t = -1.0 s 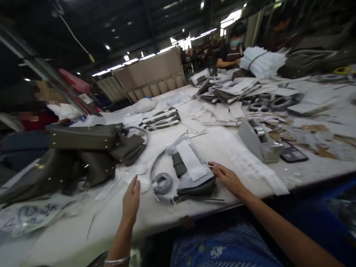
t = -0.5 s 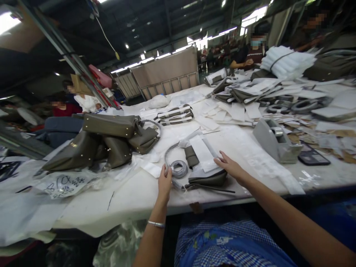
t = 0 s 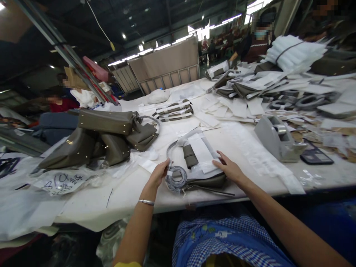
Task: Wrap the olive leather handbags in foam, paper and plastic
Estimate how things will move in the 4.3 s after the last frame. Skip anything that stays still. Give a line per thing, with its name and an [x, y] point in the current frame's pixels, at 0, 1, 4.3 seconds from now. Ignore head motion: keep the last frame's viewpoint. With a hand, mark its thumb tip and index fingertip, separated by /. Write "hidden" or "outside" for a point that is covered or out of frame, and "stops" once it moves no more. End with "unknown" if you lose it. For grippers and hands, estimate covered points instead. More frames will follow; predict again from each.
wrapped olive handbag with coiled strap: [200, 162] [202, 164] [175, 99]
olive leather handbag: [107, 122] [107, 122] [110, 108]
left hand: [169, 158]/[172, 163] [167, 158]/[162, 154] unknown
right hand: [214, 160]/[217, 151] [218, 168]/[219, 159] [134, 105]/[132, 106]

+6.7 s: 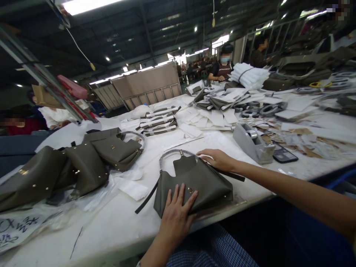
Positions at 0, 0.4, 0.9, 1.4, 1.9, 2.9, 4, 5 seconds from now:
olive leather handbag: [192, 185] [195, 186] [195, 188] [197, 183] [194, 189] [195, 193] [195, 194] [192, 191]
translucent white paper sheet: hidden hidden hidden hidden hidden hidden [181, 186] [188, 193]
left hand: [190, 213]/[197, 191] [189, 209]/[196, 192] [190, 207]/[196, 191] [171, 203]/[186, 193] [183, 217]/[188, 195] [194, 221]/[198, 205] [195, 214]/[196, 202] [194, 218]/[197, 206]
right hand: [202, 159]/[196, 159] [200, 154]/[202, 162] [217, 187]/[204, 170] [231, 198]/[212, 189] [213, 212]/[200, 194] [155, 185]/[149, 181] [219, 192]/[203, 185] [206, 215]/[189, 208]

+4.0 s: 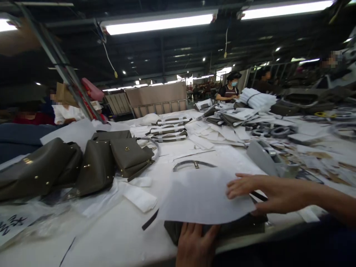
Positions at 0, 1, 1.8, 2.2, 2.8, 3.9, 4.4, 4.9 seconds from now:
translucent white paper sheet: [203, 197] [207, 206] [207, 206] [208, 205] [209, 204] [209, 202] [208, 199] [203, 186]
left hand: [216, 236]/[218, 220] [213, 241]/[217, 225] [212, 241]/[219, 226] [234, 235]/[236, 227] [207, 211]/[207, 194] [211, 227]/[209, 201] [199, 211]/[202, 197] [194, 189]/[191, 177]
right hand: [251, 207]/[230, 197] [232, 238]/[211, 226] [230, 239]/[209, 216] [230, 241]/[209, 221] [222, 215]/[209, 207] [227, 226]/[211, 205] [228, 215]/[217, 205] [217, 187]/[210, 176]

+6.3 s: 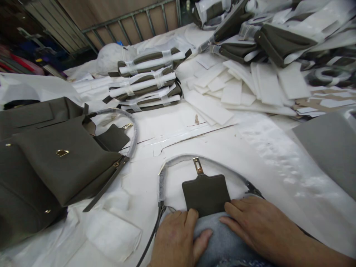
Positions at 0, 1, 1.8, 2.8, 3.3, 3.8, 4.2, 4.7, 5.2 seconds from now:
olive leather handbag: [216, 237] [220, 241] [217, 237] outside outside outside outside outside outside
translucent white paper sheet: [216, 239] outside outside outside outside outside outside outside outside
left hand: [208, 231]/[196, 224] outside/[227, 266] outside outside outside outside outside/[196, 264] outside/[191, 262] outside/[194, 249]
right hand: [225, 218]/[234, 221] [233, 249]/[227, 220] outside/[223, 226] outside outside/[256, 260] outside outside outside/[256, 266] [236, 256]/[248, 252]

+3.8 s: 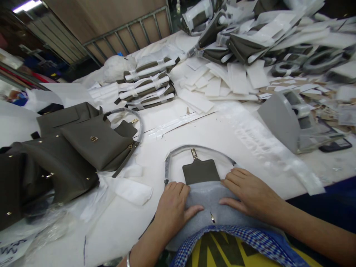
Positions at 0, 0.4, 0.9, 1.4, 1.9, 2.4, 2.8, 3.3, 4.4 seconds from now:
olive leather handbag: [210, 210] [212, 213] [210, 211] [209, 210] [211, 211] [211, 215] [211, 215] [214, 225] [199, 196]
translucent white paper sheet: [210, 209] [212, 211] [210, 208] [208, 207] [213, 211] [212, 218] [212, 219] [215, 230] [199, 197]
left hand: [203, 211]/[190, 196] [198, 201]/[189, 195] [197, 200]/[186, 196] [198, 198]/[187, 191] [210, 237]/[208, 204] [217, 249]/[211, 210] [217, 254]/[211, 211] [218, 265]/[214, 220] [203, 235]/[197, 204]
right hand: [221, 200]/[225, 191] [218, 192]/[224, 189] [216, 190]/[223, 190] [213, 188]/[221, 186] [212, 190]/[221, 186] [227, 232]/[210, 202] [224, 229]/[209, 201] [231, 246]/[215, 220] [222, 221]/[207, 205]

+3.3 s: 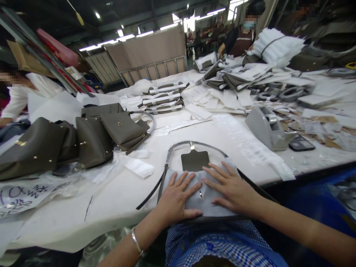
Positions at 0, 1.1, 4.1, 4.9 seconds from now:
olive leather handbag: [201, 190] [193, 170] [190, 167] [188, 167]
translucent white paper sheet: [201, 191] [192, 168] [188, 163] [188, 165]
left hand: [201, 216]/[201, 184] [192, 197]/[190, 174] [181, 186]/[186, 171] [181, 189]/[192, 177]
right hand: [213, 203]/[202, 181] [209, 187]/[198, 174] unknown

